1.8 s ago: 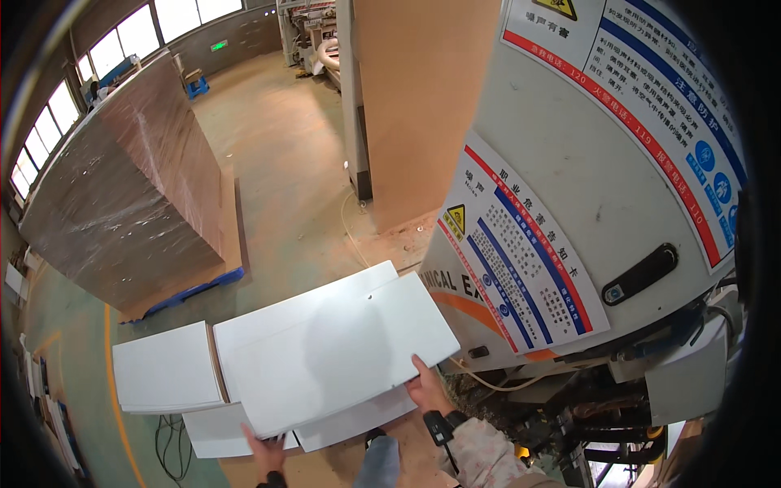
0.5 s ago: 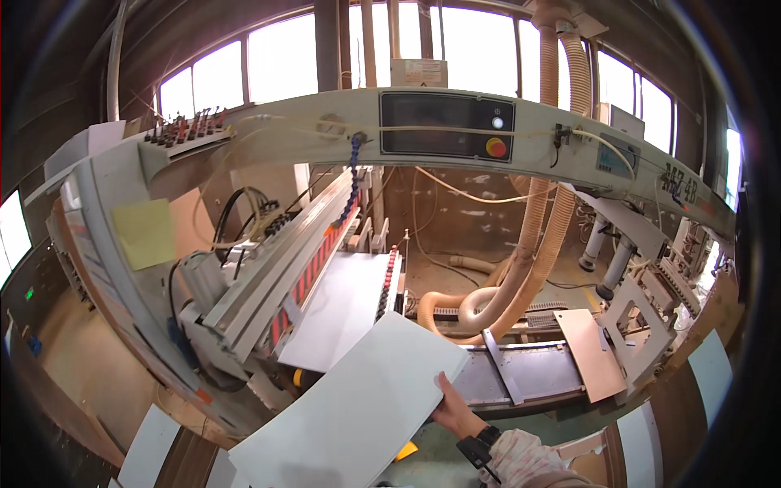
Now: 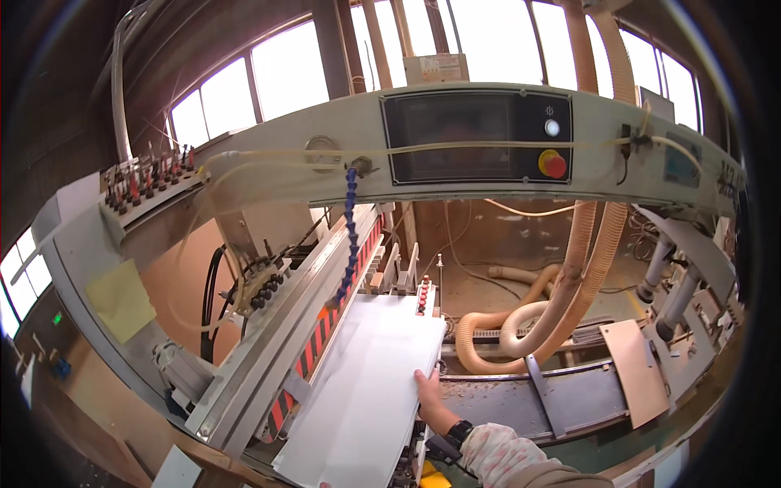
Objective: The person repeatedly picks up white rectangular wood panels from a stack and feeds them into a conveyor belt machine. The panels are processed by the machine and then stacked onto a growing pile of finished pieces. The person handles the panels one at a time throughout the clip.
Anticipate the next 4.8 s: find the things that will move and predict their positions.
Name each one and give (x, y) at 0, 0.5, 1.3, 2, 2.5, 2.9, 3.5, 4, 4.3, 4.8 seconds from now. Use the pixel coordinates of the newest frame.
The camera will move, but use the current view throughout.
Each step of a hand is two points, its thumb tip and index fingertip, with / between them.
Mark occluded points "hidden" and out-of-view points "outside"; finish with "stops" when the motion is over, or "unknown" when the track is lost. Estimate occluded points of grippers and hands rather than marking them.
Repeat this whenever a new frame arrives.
white rectangular wood panel: (364, 396) (354, 366) (362, 379) (364, 377) (363, 369) (375, 368) (368, 350) (371, 351) (373, 352) (366, 337)
white rectangular wood panel: (384, 304) hidden hidden hidden hidden hidden hidden hidden hidden (368, 359)
left hand: (324, 487)/outside (337, 456)/(351, 461) (352, 451)/(339, 444) (348, 463)/(338, 451) outside/(344, 485) (366, 475)/(369, 464) (386, 378)/(368, 375) (387, 378)/(369, 376) (384, 376)/(369, 372) (373, 351)/(362, 344)
right hand: (415, 371)/(423, 364) (384, 356)/(405, 349) (405, 347)/(409, 339) (415, 349)/(419, 341) (400, 358)/(408, 350) (452, 391)/(444, 398) (477, 416)/(464, 422) (417, 399)/(402, 405) (397, 389)/(383, 394) (385, 376)/(377, 378)

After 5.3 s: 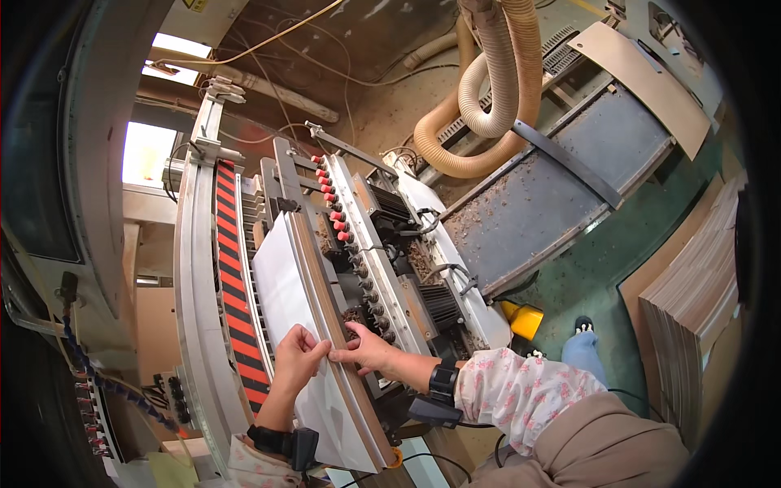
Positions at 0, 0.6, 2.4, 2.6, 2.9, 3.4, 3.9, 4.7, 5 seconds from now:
white rectangular wood panel: (303, 335) (255, 352) hidden hidden hidden hidden (330, 338) stops
white rectangular wood panel: (336, 329) (314, 335) (690, 236) hidden hidden hidden hidden hidden hidden
left hand: (327, 341)/(310, 346) (260, 359)/(246, 354) (456, 351)/(463, 329) (644, 366)/(628, 373) (731, 303)/(719, 310) (738, 252)/(733, 245) unknown
right hand: (329, 356)/(347, 326) (333, 356)/(338, 335) (669, 346)/(665, 326) (723, 350)/(724, 333) unknown

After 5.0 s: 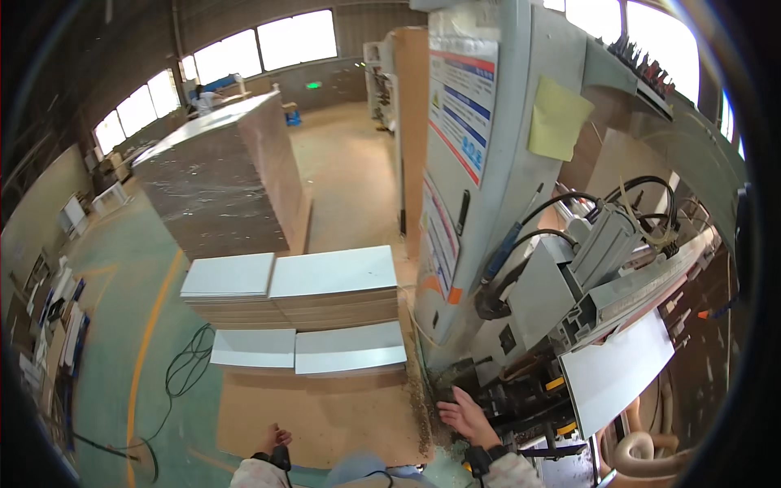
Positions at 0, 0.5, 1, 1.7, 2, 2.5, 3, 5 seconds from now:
white rectangular wood panel: (333, 271) (333, 271) (339, 269) (350, 279) (350, 281) (378, 309) (495, 465) (646, 359)
left hand: (276, 426)/(279, 430) (284, 335)/(290, 342) (293, 307)/(299, 314) (300, 323)/(310, 328) (269, 309)/(276, 318) (262, 330)/(269, 341) (351, 387)/(363, 393) (570, 390)/(563, 389)
right hand: (459, 396)/(455, 389) (404, 315)/(417, 315) (395, 298)/(403, 299) (380, 311)/(378, 314) (374, 305)/(374, 307) (370, 346)/(374, 346) outside/(488, 485) (650, 388)/(641, 383)

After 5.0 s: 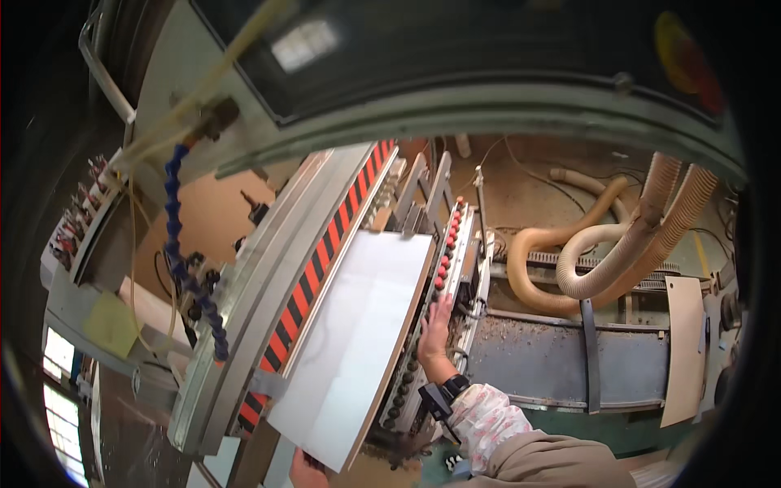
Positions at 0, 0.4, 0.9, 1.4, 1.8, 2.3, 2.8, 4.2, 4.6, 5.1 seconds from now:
white rectangular wood panel: (354, 345) (355, 345) (354, 346) (348, 351) (353, 352) (358, 347) (378, 343) (348, 361) (362, 350) (365, 342)
left hand: (298, 446)/(310, 438) (294, 452)/(305, 445) (357, 465)/(321, 454) (357, 467)/(328, 452) (331, 452)/(324, 442) (346, 451)/(328, 425) (350, 453)/(335, 429) (316, 461)/(304, 445) (379, 384)/(355, 377) (376, 372)/(360, 369)
right hand: (450, 307)/(448, 298) (416, 320)/(420, 305) (412, 317)/(417, 306) (415, 314)/(420, 305) (405, 337)/(423, 323) (420, 320)/(430, 303) (435, 307)/(441, 296) (400, 342)/(419, 327) (454, 388)/(444, 390) (428, 396)/(420, 398)

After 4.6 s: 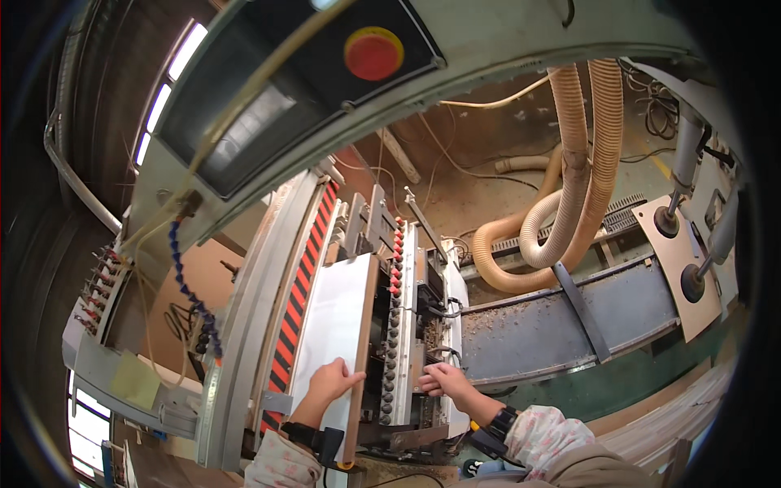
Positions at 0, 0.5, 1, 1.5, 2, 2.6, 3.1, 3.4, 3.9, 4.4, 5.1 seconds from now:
white rectangular wood panel: hidden hidden (349, 340) (363, 340) (345, 343) (491, 367) (657, 479) hidden hidden hidden hidden
white rectangular wood panel: (336, 348) (336, 341) (317, 326) (333, 334) (309, 335) (354, 290) (354, 290) (354, 290) (354, 290) (354, 290) (348, 357)
left hand: (361, 377)/(342, 378) (357, 368)/(344, 369) (309, 358)/(297, 356) (336, 366)/(326, 364) (298, 355)/(288, 350) (353, 351)/(345, 345) unknown
right hand: (429, 367)/(424, 372) (410, 382)/(408, 387) (355, 352)/(359, 353) (346, 351)/(353, 346) (352, 344)/(352, 346) (477, 409)/(480, 392) unknown

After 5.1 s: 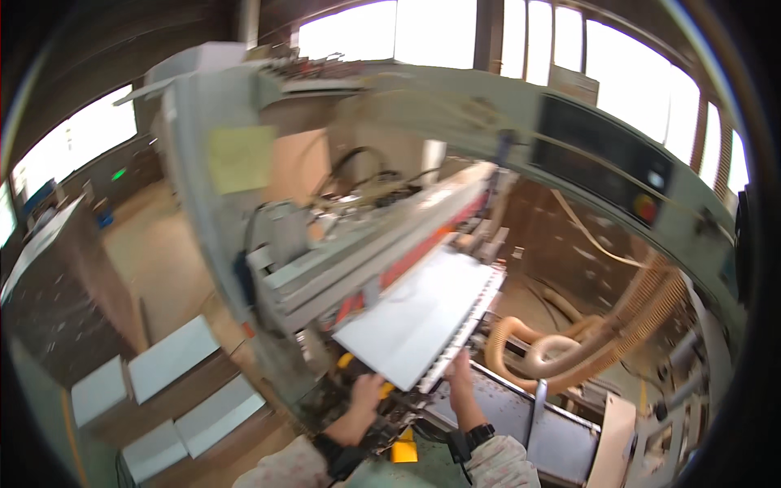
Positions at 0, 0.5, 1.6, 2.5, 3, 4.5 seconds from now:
white rectangular wood panel: (421, 315) (423, 317) hidden hidden hidden (393, 358)
white rectangular wood panel: (173, 357) (173, 357) (156, 352) (170, 351) (171, 353) (212, 397)
left hand: (381, 377)/(381, 380) (395, 374)/(391, 374) (152, 406)/(151, 409) (159, 400)/(165, 403) (160, 401)/(165, 403) (164, 439)/(171, 445)
right hand: (462, 355)/(461, 350) (445, 338)/(450, 329) (221, 350)/(232, 345) (232, 363)/(238, 363) (225, 365)/(234, 359) (234, 436)/(235, 435)

